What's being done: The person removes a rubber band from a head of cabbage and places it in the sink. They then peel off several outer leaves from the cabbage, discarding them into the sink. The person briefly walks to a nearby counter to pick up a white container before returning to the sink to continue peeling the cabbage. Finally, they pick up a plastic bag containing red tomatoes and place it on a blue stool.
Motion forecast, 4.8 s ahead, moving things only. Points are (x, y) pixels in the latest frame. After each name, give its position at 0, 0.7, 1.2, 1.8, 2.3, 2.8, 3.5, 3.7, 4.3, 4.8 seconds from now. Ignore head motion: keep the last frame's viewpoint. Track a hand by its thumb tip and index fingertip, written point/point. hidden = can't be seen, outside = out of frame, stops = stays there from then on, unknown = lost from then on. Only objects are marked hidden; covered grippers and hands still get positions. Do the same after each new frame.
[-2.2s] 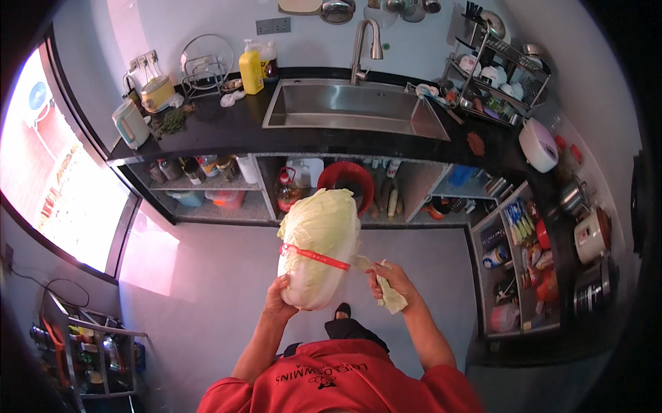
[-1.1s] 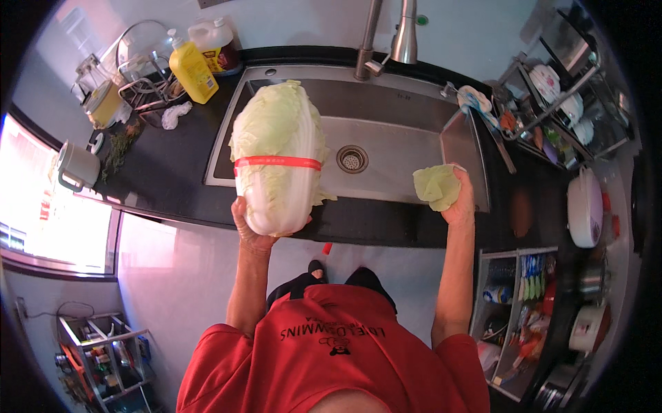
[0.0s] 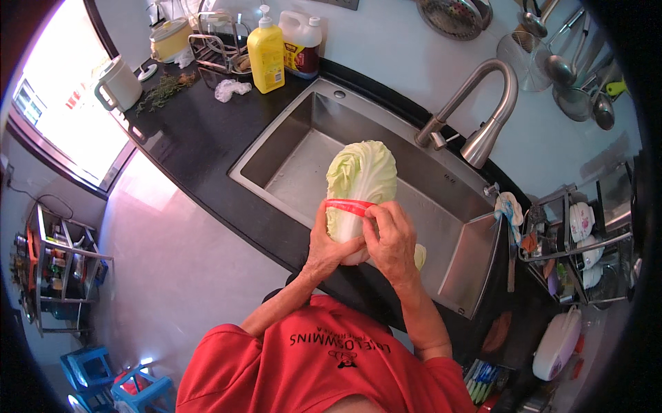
head of napa cabbage: (360, 192) (331, 208) (337, 215) (332, 226) (335, 234) (337, 239) (336, 241) (337, 241) (336, 244) (339, 247)
red band: (350, 206) (318, 216) (325, 223) (311, 223) (331, 237) (336, 240) (337, 241) (337, 240) (339, 242) (344, 245)
left hand: (364, 236)/(337, 200) (327, 250)/(303, 207) (331, 260)/(303, 214) (335, 271)/(311, 227) (335, 272)/(316, 234) (332, 275)/(321, 234) (329, 277)/(325, 231) (329, 277)/(326, 231) (329, 277)/(326, 231) (330, 280)/(331, 235)
right hand: (366, 221)/(372, 213) (338, 237)/(342, 228) (346, 242)/(348, 239) (327, 233)/(322, 224) (341, 241)/(334, 232) (347, 244)/(338, 237) (349, 242)/(337, 236) (350, 243)/(341, 238) (351, 239)/(342, 232) (355, 248)/(350, 244)

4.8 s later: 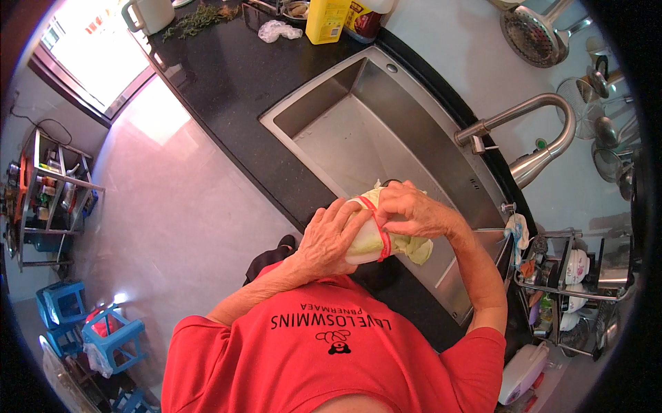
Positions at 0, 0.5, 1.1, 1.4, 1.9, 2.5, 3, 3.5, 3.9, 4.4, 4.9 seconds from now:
head of napa cabbage: (372, 225) (371, 211) (358, 177) (356, 156) (333, 127) (350, 139) (376, 124) (405, 161) (379, 136) (419, 180) (422, 202)
red band: (379, 224) (369, 204) (378, 191) (392, 186) (412, 201) (443, 231) (475, 275) (480, 288) (484, 298) (489, 312) (472, 380)
left hand: (351, 256)/(369, 211) (356, 249)/(362, 196) (332, 192)/(332, 173) (312, 171)/(336, 162) (275, 148)/(318, 133) (293, 149)/(323, 146) (340, 154)/(359, 135) (352, 193)/(377, 150) (342, 117)/(377, 122) (416, 167)/(418, 171) (427, 202)/(421, 195)
right hand: (389, 230)/(386, 224) (397, 247)/(401, 240) (404, 215)/(406, 213) (445, 216)/(448, 213) (468, 234)/(472, 234) (524, 250)/(523, 248) (516, 284)/(518, 274) (369, 236)/(380, 205) (422, 234)/(435, 209) (515, 370)/(531, 361) outside

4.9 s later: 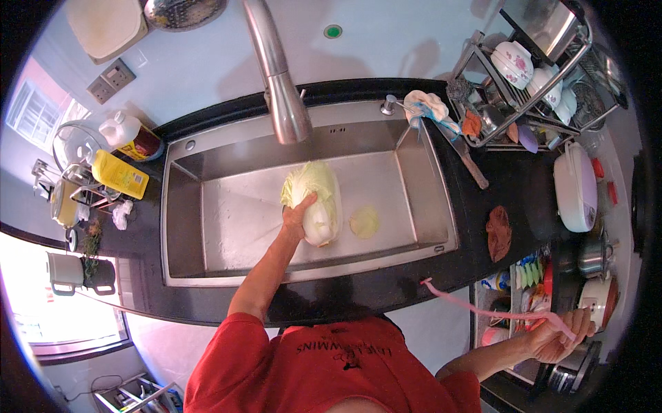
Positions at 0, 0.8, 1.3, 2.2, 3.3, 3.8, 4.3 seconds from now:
red band: (496, 313) (475, 254) (444, 234) (308, 272) (232, 401) (175, 394) (123, 377)
left hand: (316, 197)/(313, 191) (320, 210)/(302, 203) (391, 271)/(398, 266) (278, 266)/(287, 263) (223, 389)/(222, 384) (177, 398)/(174, 391) (127, 376)/(125, 372)
right hand: (572, 344)/(584, 338) (562, 253)/(552, 262) (530, 203)/(530, 179) (331, 280)/(322, 269) (228, 405)/(222, 404) (177, 391)/(169, 391) (125, 376)/(117, 376)

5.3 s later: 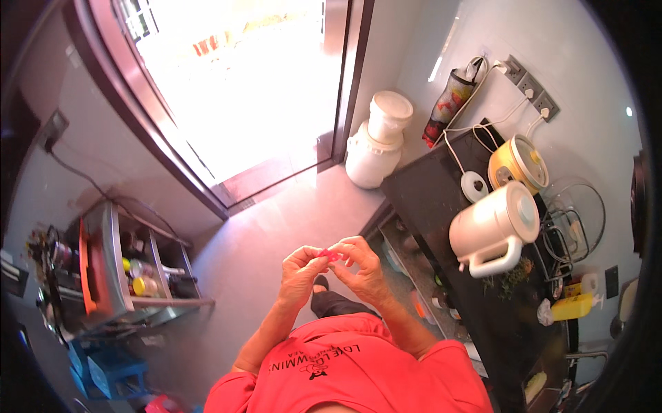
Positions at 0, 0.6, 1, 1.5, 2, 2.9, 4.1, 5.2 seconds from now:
red band: (329, 254) (308, 130) (326, 112) (339, 101) (355, 103) hidden hidden hidden
left hand: (324, 256)/(324, 254) (306, 134)/(309, 135) (320, 112)/(323, 113) (334, 100)/(335, 102) (353, 101)/(352, 105) (352, 113)/(353, 118) (348, 124)/(349, 130) (438, 370)/(433, 370)
right hand: (333, 266)/(333, 250) (316, 132)/(312, 125) (359, 115)/(360, 117) (393, 132)/(394, 138) (400, 126)/(397, 129) (402, 128)/(401, 130) (345, 153)/(343, 158) (398, 399)/(397, 396)

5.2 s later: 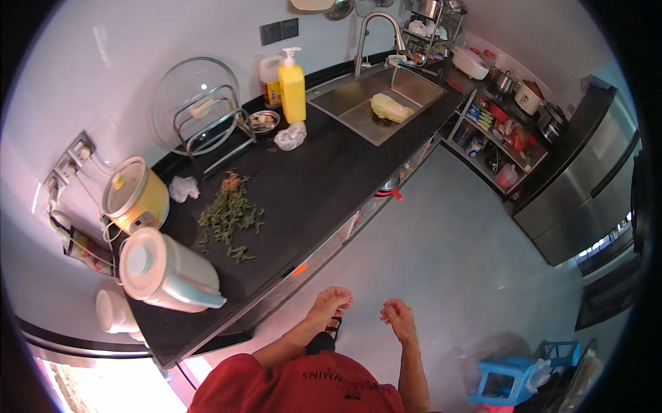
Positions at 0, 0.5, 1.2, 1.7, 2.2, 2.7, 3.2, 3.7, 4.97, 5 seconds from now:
head of napa cabbage: (390, 107) (390, 107) (390, 107) (390, 107) (387, 111) (387, 114) (386, 113) (381, 94) (398, 85) (398, 85)
left hand: (348, 295)/(350, 295) (403, 192)/(402, 199) (401, 121)/(396, 124) (396, 110)/(384, 117) (395, 115)/(383, 122) (392, 115)/(386, 123) (382, 114)/(381, 119) (382, 99)/(378, 103) (400, 103)/(392, 105) (400, 103)/(393, 106)
right hand: (388, 310)/(385, 310) (444, 348)/(444, 351) (450, 172)/(448, 173) (461, 132)/(459, 132) (419, 97)/(417, 96) (397, 113)/(393, 119) (392, 113)/(388, 110) (394, 93)/(386, 95) (408, 83)/(399, 88) (408, 84)/(400, 88)

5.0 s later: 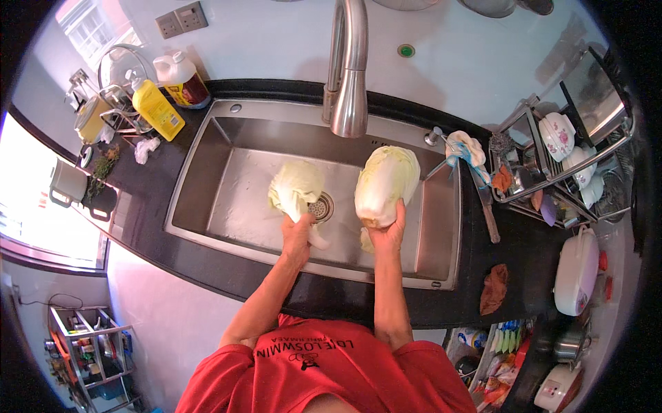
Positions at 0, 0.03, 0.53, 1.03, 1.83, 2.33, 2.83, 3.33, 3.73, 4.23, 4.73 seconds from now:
head of napa cabbage: (386, 186) (387, 186) (349, 191) (325, 193) (314, 189) (325, 197) (334, 200) (352, 210) (350, 205) (321, 201) (307, 189)
large cabbage leaf: (296, 191) (303, 195) (331, 211) (365, 230) (365, 230) (365, 230) (365, 230) (365, 230) (365, 230) (365, 230) hidden
large cabbage leaf: hidden hidden hidden hidden hidden hidden hidden hidden (379, 194) (365, 177) (361, 202)
left hand: (314, 215)/(310, 205) (320, 216)/(316, 207) (341, 195)/(339, 188) (311, 192)/(328, 188) (317, 211)/(295, 186) (324, 222)/(293, 188) (331, 230)/(299, 185) (343, 246)/(317, 189) (341, 242)/(316, 188) (318, 219)/(300, 195) (309, 215)/(282, 190)
right hand: (400, 201)/(389, 191) (401, 202)/(392, 193) (374, 208)/(373, 193) (352, 199)/(363, 185) (342, 213)/(350, 204) (348, 217)/(358, 206) (353, 223)/(363, 215) (385, 204)/(387, 184) (394, 184)/(392, 177) (386, 183)/(385, 158) (332, 212)/(338, 189)

